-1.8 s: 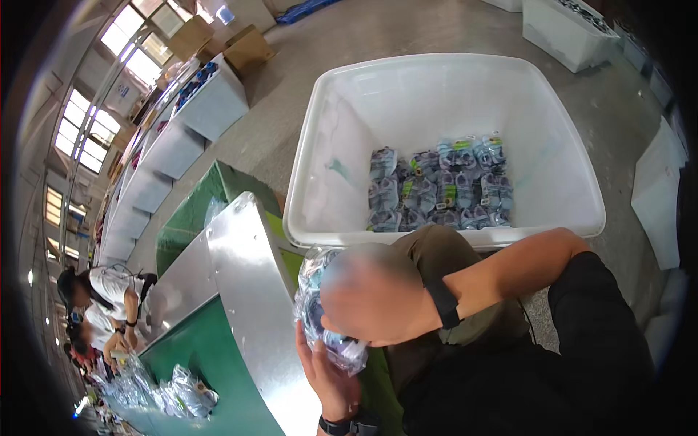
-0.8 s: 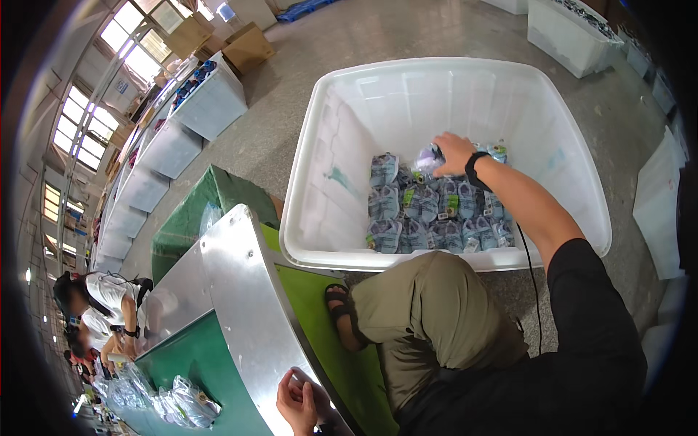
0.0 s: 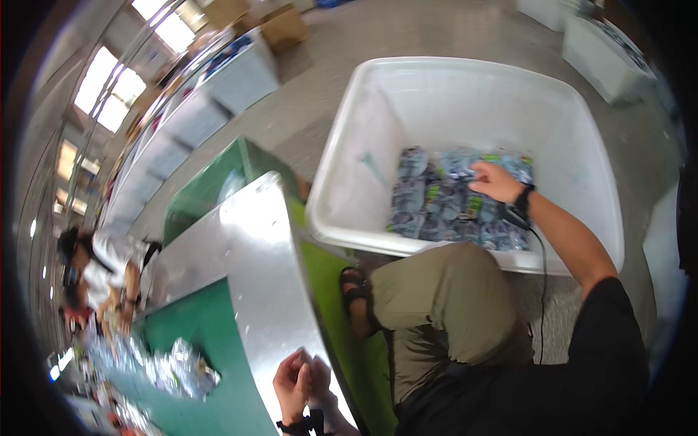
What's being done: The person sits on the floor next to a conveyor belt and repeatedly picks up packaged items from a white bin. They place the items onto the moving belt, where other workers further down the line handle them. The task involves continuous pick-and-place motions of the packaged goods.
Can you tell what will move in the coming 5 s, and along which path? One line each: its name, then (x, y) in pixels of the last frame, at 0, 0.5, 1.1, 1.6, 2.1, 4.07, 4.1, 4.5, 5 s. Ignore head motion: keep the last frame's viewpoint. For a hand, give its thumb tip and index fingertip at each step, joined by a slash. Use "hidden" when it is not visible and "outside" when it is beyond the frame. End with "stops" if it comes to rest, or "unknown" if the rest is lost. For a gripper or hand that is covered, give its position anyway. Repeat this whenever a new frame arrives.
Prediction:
bagged pair of blue-purple kids' shoes: (193, 371) (193, 371) (203, 356) (243, 369) (256, 362) (425, 165) stops
left hand: (307, 366)/(300, 353) (244, 365)/(229, 359) (208, 371)/(212, 374) (230, 389)/(222, 378) (245, 382)/(244, 363) (298, 365)/(292, 356) (298, 365)/(292, 356) (298, 366)/(292, 356) (293, 365)/(287, 354)
right hand: (472, 186)/(472, 170) (496, 218)/(490, 211) (507, 210)/(501, 202) (495, 208)/(489, 198) (450, 253)/(428, 229) (450, 175)/(454, 157) (452, 181)/(456, 163) (466, 230)/(464, 220) (502, 270)/(501, 257)

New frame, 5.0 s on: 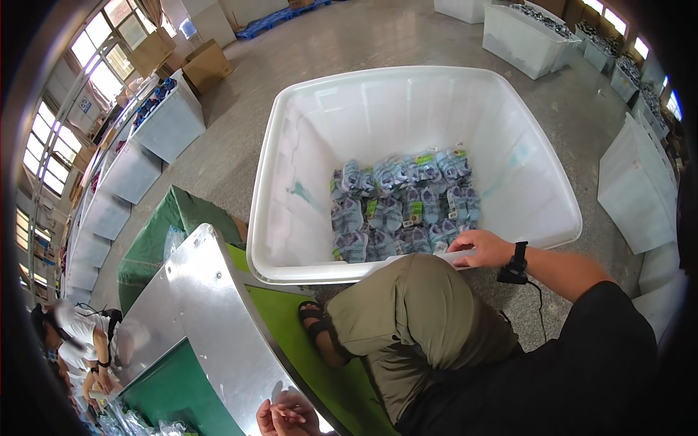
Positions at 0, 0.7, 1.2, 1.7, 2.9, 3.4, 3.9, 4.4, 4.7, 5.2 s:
bagged pair of blue-purple kids' shoes: outside outside (197, 432) (211, 427) (331, 354) (368, 204) (451, 225) (343, 176) stops
left hand: (276, 410)/(267, 401) (244, 416)/(239, 405) outside outside/(227, 427) (290, 417)/(307, 374) (291, 394)/(303, 374) (290, 400)/(286, 394) (289, 406)/(284, 398) (288, 405)/(283, 397) (277, 399)/(281, 391)
right hand: (456, 267)/(452, 254) (458, 246)/(465, 238) (460, 239)/(463, 235) (459, 240)/(462, 237) (383, 357)/(340, 313) (403, 164)/(399, 174) (435, 205)/(448, 213) (376, 143)/(387, 136) (405, 189)/(404, 190) (445, 223)/(435, 215)

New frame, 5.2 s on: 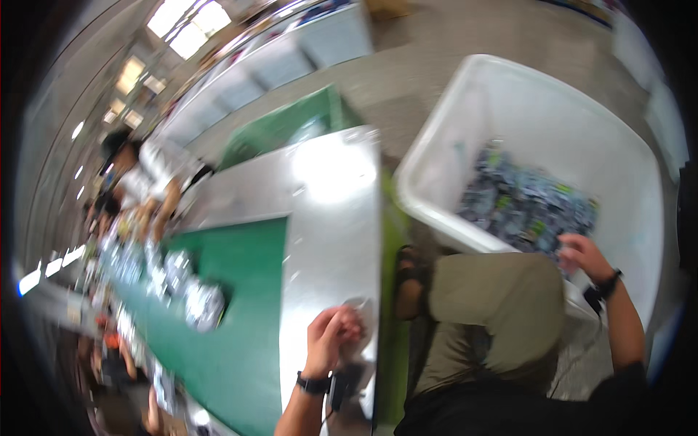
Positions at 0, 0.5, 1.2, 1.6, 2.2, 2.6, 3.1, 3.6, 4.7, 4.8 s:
bagged pair of blue-purple kids' shoes: hidden (209, 381) (223, 379) (223, 375) (271, 305) (441, 295) (531, 189) (538, 226) hidden hidden
bagged pair of blue-purple kids' shoes: (204, 305) (204, 305) (204, 305) (204, 305) (204, 305) (204, 305) (204, 305) (204, 305) (232, 312) (232, 312)
left hand: (339, 315)/(346, 310) (222, 317)/(209, 313) (252, 379)/(223, 376) (247, 393)/(219, 365) (222, 340)/(234, 317) (354, 298)/(387, 281) (311, 290)/(326, 284) (317, 300)/(322, 295) (225, 317)/(211, 310) (220, 317)/(208, 312)
right hand: (566, 251)/(561, 240) (576, 249)/(573, 237) (566, 236)/(562, 221) (576, 225)/(569, 210) (521, 264)/(502, 231) (457, 268)/(444, 256) (547, 180)/(545, 175) (543, 222)/(554, 223) (583, 234)/(580, 225) (584, 236)/(581, 226)

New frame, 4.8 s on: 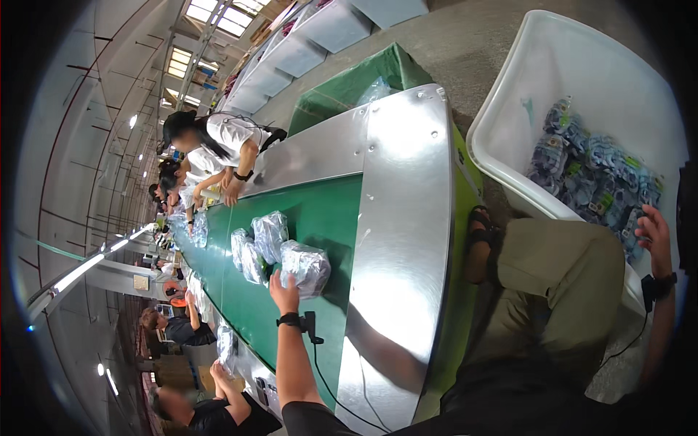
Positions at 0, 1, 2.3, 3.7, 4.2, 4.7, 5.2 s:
bagged pair of blue-purple kids' shoes: (304, 269) (378, 286) (652, 191) hidden hidden hidden hidden
bagged pair of blue-purple kids' shoes: (270, 235) (270, 235) (270, 235) (270, 235) (303, 234) (316, 224) (357, 269)
left hand: (293, 274)/(280, 270) (348, 299)/(325, 284) (407, 260)/(410, 254) (381, 259)/(382, 252) (294, 242)/(286, 244) (311, 236)/(304, 247) (338, 279)/(322, 265)
right hand: (647, 218)/(645, 207) (624, 214)/(618, 195) (642, 193)/(644, 188) (640, 206)/(636, 206) (645, 206)/(643, 204) (653, 202)/(651, 200) (647, 201)/(644, 198)

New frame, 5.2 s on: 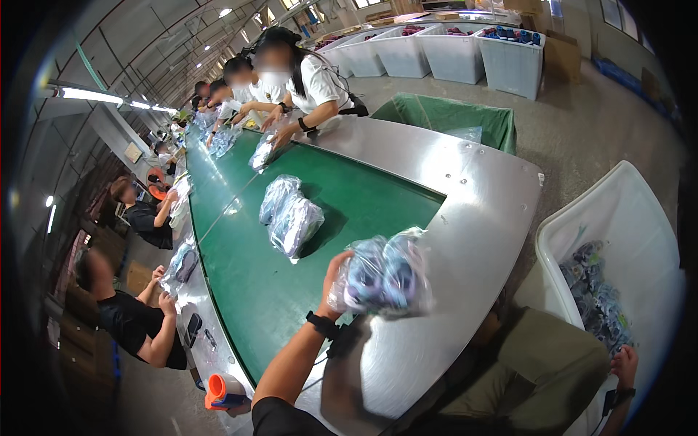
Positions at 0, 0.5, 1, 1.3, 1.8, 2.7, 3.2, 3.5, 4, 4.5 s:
bagged pair of blue-purple kids' shoes: (382, 275) (395, 276) (486, 291) (545, 306) (617, 336) (604, 339) stops
bagged pair of blue-purple kids' shoes: (297, 226) (297, 226) (297, 226) (297, 226) (297, 226) (297, 226) (297, 226) (321, 237) (337, 252) (351, 277)
left hand: (363, 274)/(354, 251) (362, 275)/(358, 262) (452, 297)/(458, 275) (525, 326)/(517, 278) (451, 298)/(452, 285) (447, 299)/(447, 291) (395, 271)/(395, 260) (322, 243)/(313, 235) (376, 293)/(356, 268) (335, 286)/(360, 288)
right hand: (624, 349)/(623, 347) (628, 337)/(627, 333) (586, 322)/(581, 297) (589, 320)/(585, 286) (632, 333)/(630, 336) (620, 354)/(619, 356) (626, 354)/(624, 351) (625, 354)/(624, 351) (626, 339)/(626, 333) (629, 337)/(628, 329)

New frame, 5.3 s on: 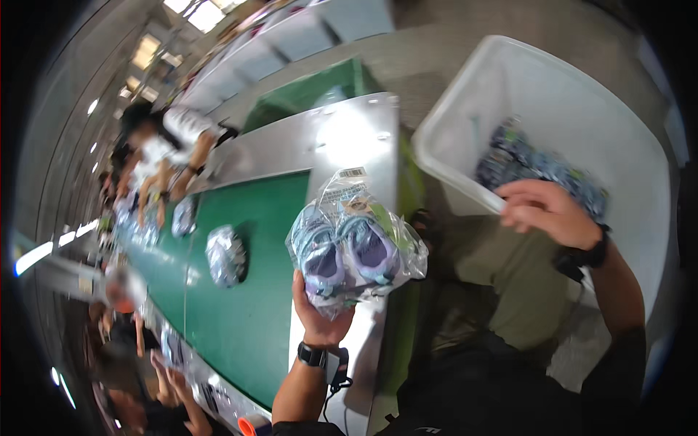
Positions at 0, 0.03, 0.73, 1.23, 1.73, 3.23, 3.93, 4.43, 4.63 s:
bagged pair of blue-purple kids' shoes: (351, 245) (364, 243) (563, 170) (586, 248) (586, 217) hidden hidden hidden hidden
bagged pair of blue-purple kids' shoes: (226, 256) (226, 256) (226, 256) (226, 256) hidden (255, 252) (322, 264) (386, 241) (448, 229)
left hand: (293, 271)/(325, 251) (301, 268)/(334, 249) (381, 256)/(381, 237) (341, 260)/(343, 253) (340, 261)/(343, 255) (256, 269)/(256, 273) (293, 282)/(277, 270) (343, 255)/(368, 247) (373, 237)/(407, 235)
right hand: (521, 209)/(506, 194) (510, 216)/(494, 200) (590, 168)/(585, 156) (594, 241)/(597, 246) (603, 223)/(611, 222) (591, 223)/(588, 220) (582, 202)/(578, 194) (486, 276)/(475, 219) (478, 268)/(461, 230)

